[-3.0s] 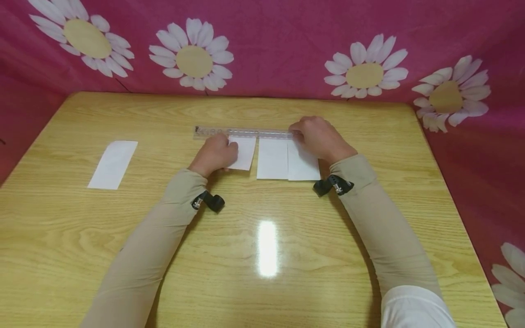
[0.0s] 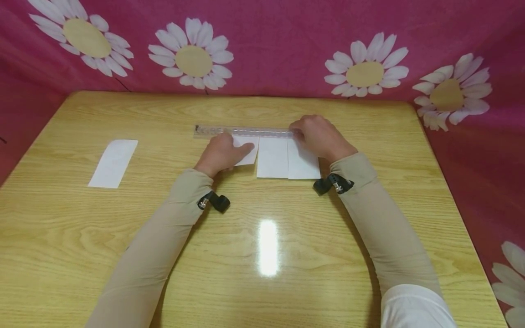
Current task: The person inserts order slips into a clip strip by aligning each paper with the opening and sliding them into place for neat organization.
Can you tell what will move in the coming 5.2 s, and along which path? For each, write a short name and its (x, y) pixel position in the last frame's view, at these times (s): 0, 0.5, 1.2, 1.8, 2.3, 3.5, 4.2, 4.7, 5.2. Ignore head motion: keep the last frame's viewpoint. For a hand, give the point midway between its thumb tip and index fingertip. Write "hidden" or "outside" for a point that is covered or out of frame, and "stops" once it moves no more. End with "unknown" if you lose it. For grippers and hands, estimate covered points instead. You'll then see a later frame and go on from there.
left hand: (249, 151) (249, 152) (240, 154) (235, 163) (218, 152) (178, 129) (153, 130) (139, 135) (130, 148)

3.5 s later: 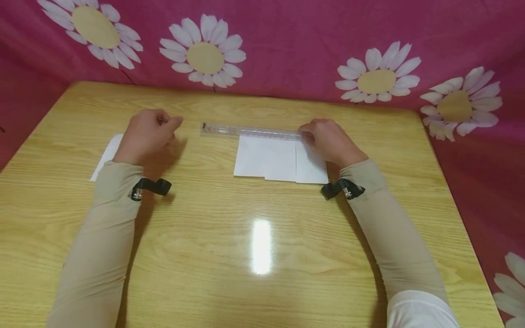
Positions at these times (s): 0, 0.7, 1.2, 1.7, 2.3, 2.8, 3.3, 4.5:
white paper order slip: (112, 156) (112, 156) (112, 156) (112, 156) (118, 156) (120, 153) (121, 150) (126, 128)
left hand: (187, 126) (160, 126) (145, 131) (136, 144) (127, 156) (126, 157) (129, 151) (134, 117)

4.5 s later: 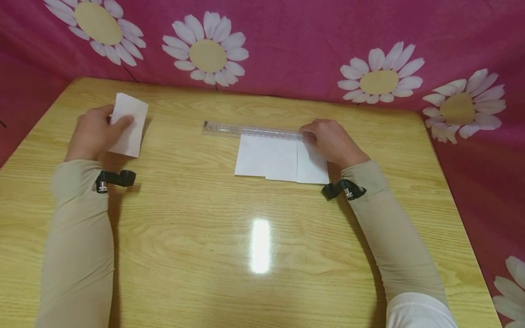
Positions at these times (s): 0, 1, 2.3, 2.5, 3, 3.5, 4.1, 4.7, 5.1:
white paper order slip: (127, 125) (138, 117) (163, 122) (168, 125) (176, 131) (179, 135) (184, 137) (191, 140) (194, 142)
left hand: (136, 114) (140, 114) (163, 123) (169, 126) (179, 129) (183, 131) (188, 132) (194, 135) (197, 137)

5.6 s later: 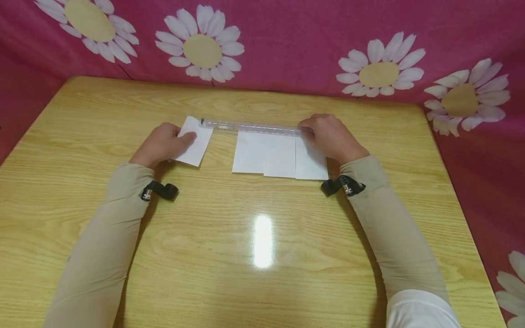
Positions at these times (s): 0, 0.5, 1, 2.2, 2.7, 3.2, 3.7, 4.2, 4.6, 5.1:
white paper order slip: (194, 141) (196, 142) (199, 142) (205, 143) (207, 143) (212, 144) (214, 144) (218, 144) stops
left hand: (199, 141) (202, 143) (202, 141) (207, 142) (211, 143) (214, 145) (217, 144) (220, 145) (221, 146) (224, 144)

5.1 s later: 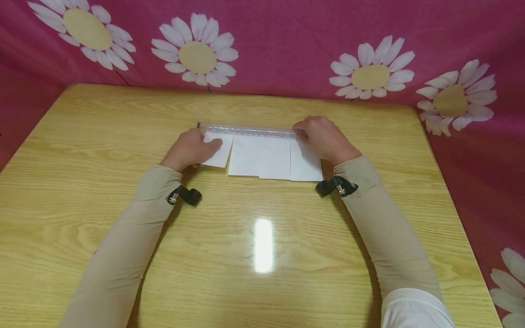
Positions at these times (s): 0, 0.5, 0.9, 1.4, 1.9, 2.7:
left hand: (220, 147) (221, 143) (220, 138) (221, 134) (215, 151) (177, 153)

